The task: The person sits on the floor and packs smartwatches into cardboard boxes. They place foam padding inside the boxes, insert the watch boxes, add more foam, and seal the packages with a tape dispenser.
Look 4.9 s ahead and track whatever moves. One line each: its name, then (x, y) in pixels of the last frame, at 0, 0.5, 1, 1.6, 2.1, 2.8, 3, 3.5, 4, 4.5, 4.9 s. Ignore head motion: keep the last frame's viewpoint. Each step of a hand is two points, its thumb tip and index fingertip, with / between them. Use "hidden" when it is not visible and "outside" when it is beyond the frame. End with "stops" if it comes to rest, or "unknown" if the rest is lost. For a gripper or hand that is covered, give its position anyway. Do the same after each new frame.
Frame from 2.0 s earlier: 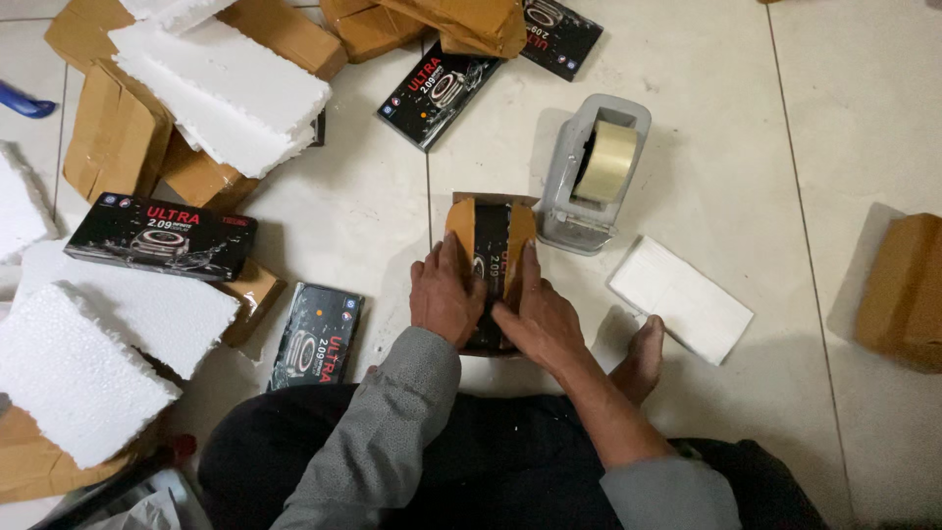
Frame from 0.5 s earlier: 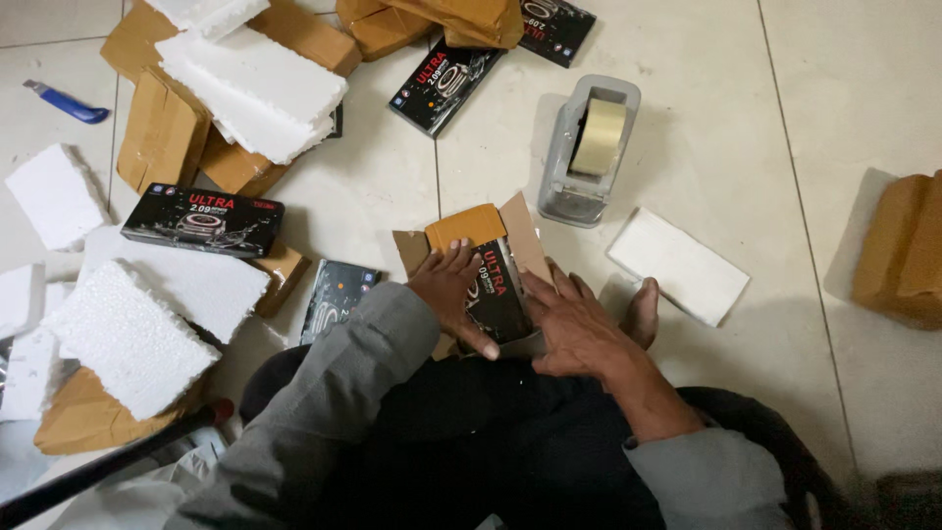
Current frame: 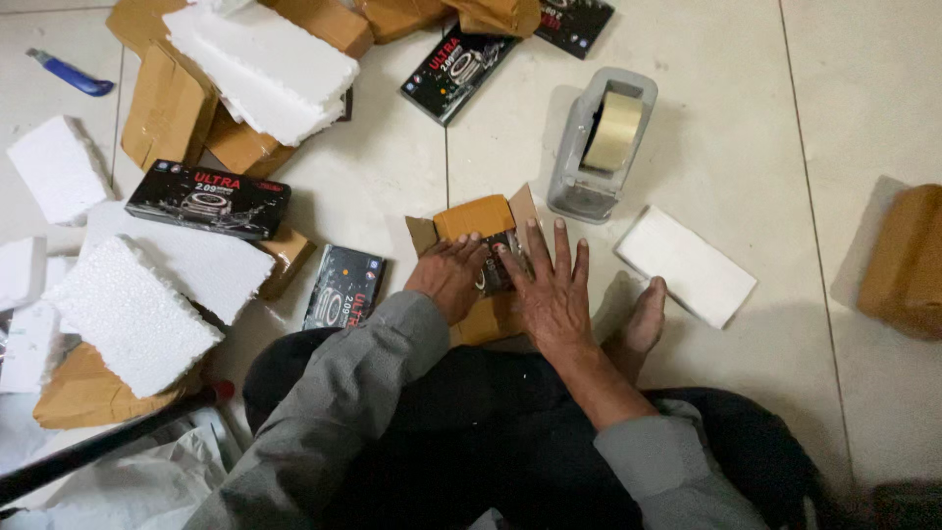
brown cardboard box: (474, 268) (475, 268) (480, 271) (496, 250) (502, 252) (514, 258) (526, 253) (552, 297) (551, 307) (549, 297) (553, 292)
left hand: (479, 286)/(488, 237) (487, 307)/(463, 238) (472, 279)/(455, 241) (500, 245)/(495, 208) (503, 256)/(498, 217) (522, 240)/(481, 214) (533, 245)/(511, 211) (566, 284)/(551, 251) (575, 298)/(543, 240) (573, 268)/(558, 245) (579, 258)/(568, 247)
right hand: (520, 293)/(505, 246) (507, 267)/(483, 230) (509, 266)/(489, 222) (510, 270)/(500, 240) (513, 266)/(547, 218) (521, 270)/(528, 234) (528, 275)/(529, 240) (577, 255)/(593, 217) (558, 269)/(563, 214) (558, 242)/(565, 211) (626, 186)/(632, 198)

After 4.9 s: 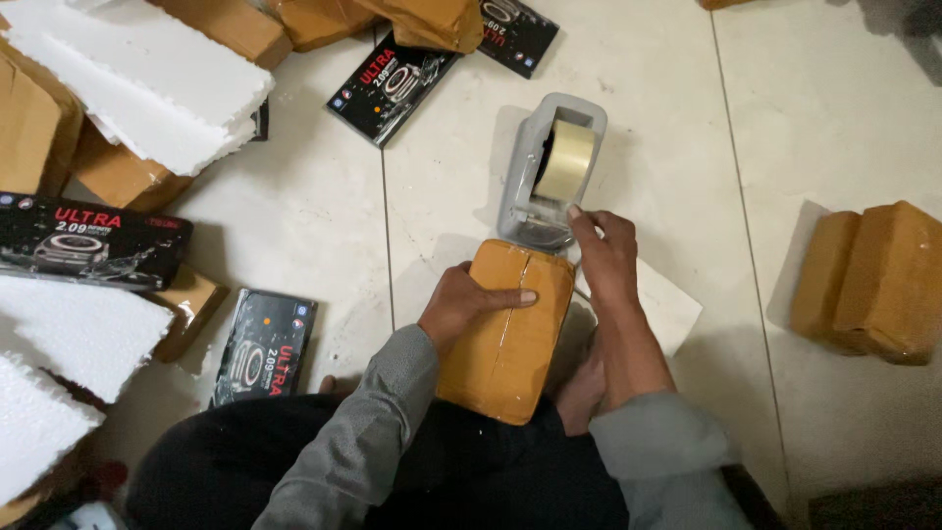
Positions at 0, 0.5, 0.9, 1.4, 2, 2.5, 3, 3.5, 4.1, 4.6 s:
brown cardboard box: (505, 331) (488, 311) (473, 302) (532, 322) (554, 315) (549, 345) (552, 342) (552, 348) stops
grey tape dispenser: (552, 171) (547, 171) (553, 170) (563, 172) (565, 211) stops
left hand: (532, 296)/(518, 279) (495, 266)/(493, 264) (482, 263)/(452, 264) (561, 313)/(535, 252) (577, 293)/(542, 242) (566, 302)/(531, 310) (560, 300)/(544, 315) (558, 305)/(536, 317) (564, 307)/(551, 308) (561, 303)/(545, 307)
right hand: (575, 209)/(580, 219) (562, 202)/(561, 211) (555, 203)/(558, 210) (566, 199)/(571, 211) (605, 247)/(596, 267) (598, 356)/(587, 372) (571, 408)/(568, 425) (560, 447)/(623, 400) (552, 443)/(624, 396) (563, 436)/(622, 377)

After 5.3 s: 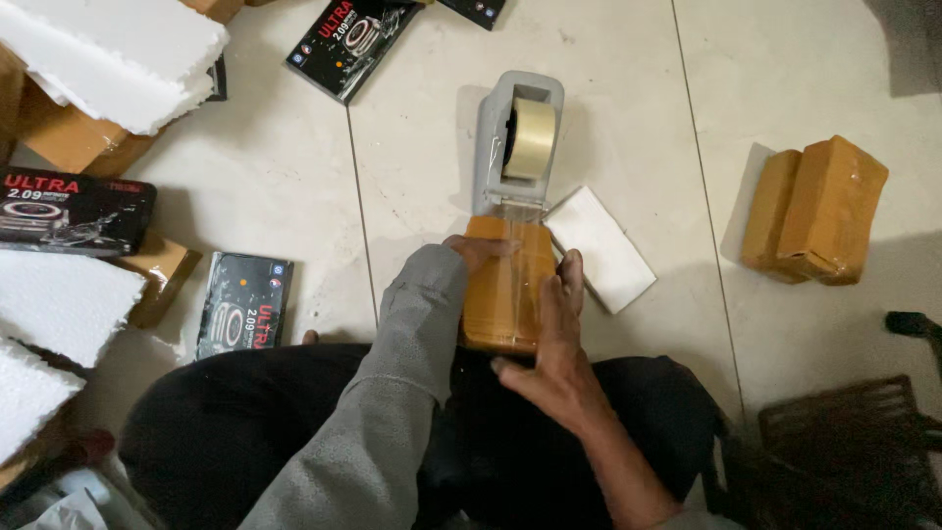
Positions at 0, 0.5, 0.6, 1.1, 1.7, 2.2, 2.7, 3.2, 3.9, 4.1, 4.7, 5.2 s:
brown cardboard box: (508, 286) (510, 292) (515, 295) (516, 308) (513, 320) (491, 334) (487, 341) (482, 348) stops
grey tape dispenser: (518, 146) (518, 146) (518, 146) (518, 146) (514, 142) (496, 141) stops
left hand: (512, 243)/(502, 252) (516, 244)/(504, 259) (516, 249)/(496, 268) (514, 263)/(463, 239) (499, 214)/(459, 207) (484, 260)/(471, 246) (472, 274)/(472, 263) (453, 244)/(471, 260) (492, 273)/(466, 260) (494, 260)/(466, 257) (504, 288)/(472, 267) (502, 275)/(473, 267)
right hand: (501, 359)/(558, 269) (526, 294)/(553, 271) (525, 296)/(568, 272) (530, 310)/(519, 314) (531, 328)/(519, 334) (514, 338)/(515, 320) (541, 266)/(553, 256) (525, 275)/(520, 265) (521, 276)/(515, 265) stops

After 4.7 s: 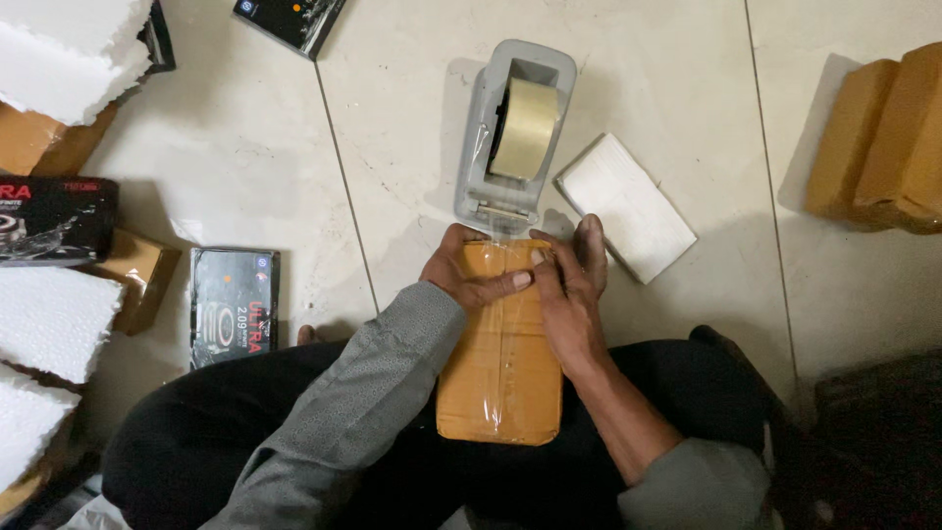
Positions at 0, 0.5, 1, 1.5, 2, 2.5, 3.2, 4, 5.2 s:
brown cardboard box: (500, 342) (497, 342) (494, 340) (494, 347) (475, 362) (489, 331) (517, 319) (474, 308) outside
left hand: (527, 279)/(488, 242) (524, 258)/(489, 233) (522, 262)/(512, 247) (519, 265)/(504, 252) (515, 274)/(498, 243) (516, 251)/(493, 227) (523, 229)/(496, 210) (486, 218)/(454, 204) outside
right hand: (542, 258)/(536, 238) (542, 260)/(543, 237) (430, 452)/(487, 352) (466, 347)/(495, 286) (521, 240)/(516, 242) (543, 192)/(525, 198) (533, 170)/(489, 182) (467, 185)/(462, 199) outside/(502, 476)

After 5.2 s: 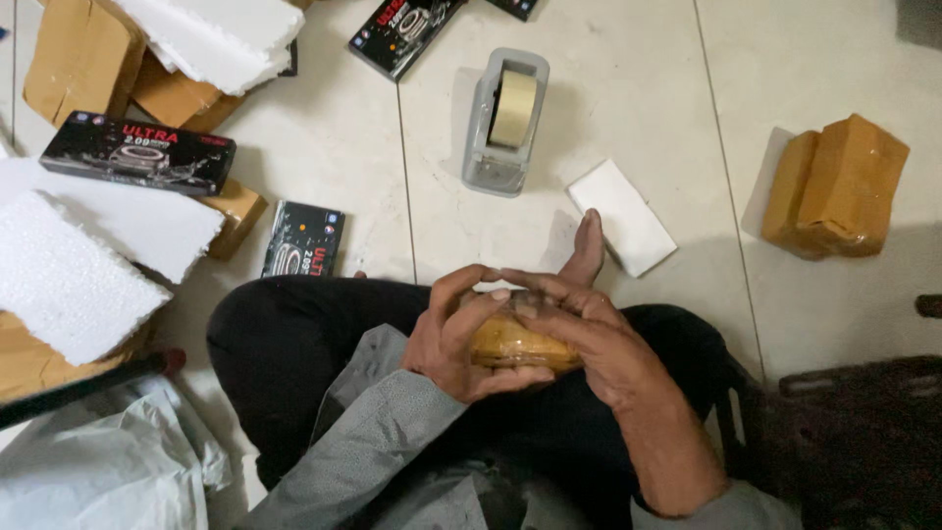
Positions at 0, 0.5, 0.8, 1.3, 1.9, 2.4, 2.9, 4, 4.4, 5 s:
brown cardboard box: (515, 342) (513, 367) (508, 347) (500, 313) (509, 325) (504, 319) (502, 318) (486, 345) (495, 352) (506, 371)
left hand: (542, 379)/(505, 297) (532, 411)/(502, 343) (532, 381)/(487, 306) (433, 266)/(424, 262) (434, 273)/(442, 279) (465, 294)/(447, 274) (509, 421)/(508, 369) (459, 309)/(462, 293) (464, 305)/(474, 302) (526, 380)/(485, 324)
right hand: (530, 310)/(504, 286) (534, 322)/(505, 305) (544, 281)/(521, 264) (597, 277)/(604, 235) (457, 287)/(478, 235) (567, 252)/(589, 226) (588, 285)/(583, 232) (526, 311)/(519, 297) (539, 279)/(535, 264) (485, 289)/(523, 290)

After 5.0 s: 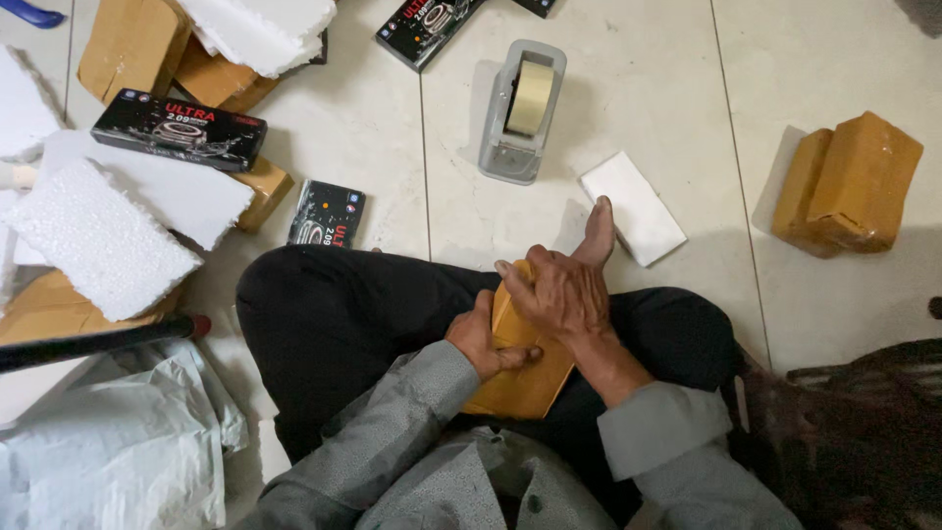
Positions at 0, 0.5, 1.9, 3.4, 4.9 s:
brown cardboard box: (518, 346) (530, 348) (508, 294) (522, 313) (540, 305)
left hand: (537, 355)/(498, 305) (529, 339)/(499, 294) (475, 284)/(443, 237) (439, 262)/(457, 244) (503, 319)/(487, 289)
right hand: (500, 265)/(535, 270) (495, 269)/(510, 269) (576, 262)/(568, 248) (437, 257)/(457, 201) (541, 276)/(545, 263)

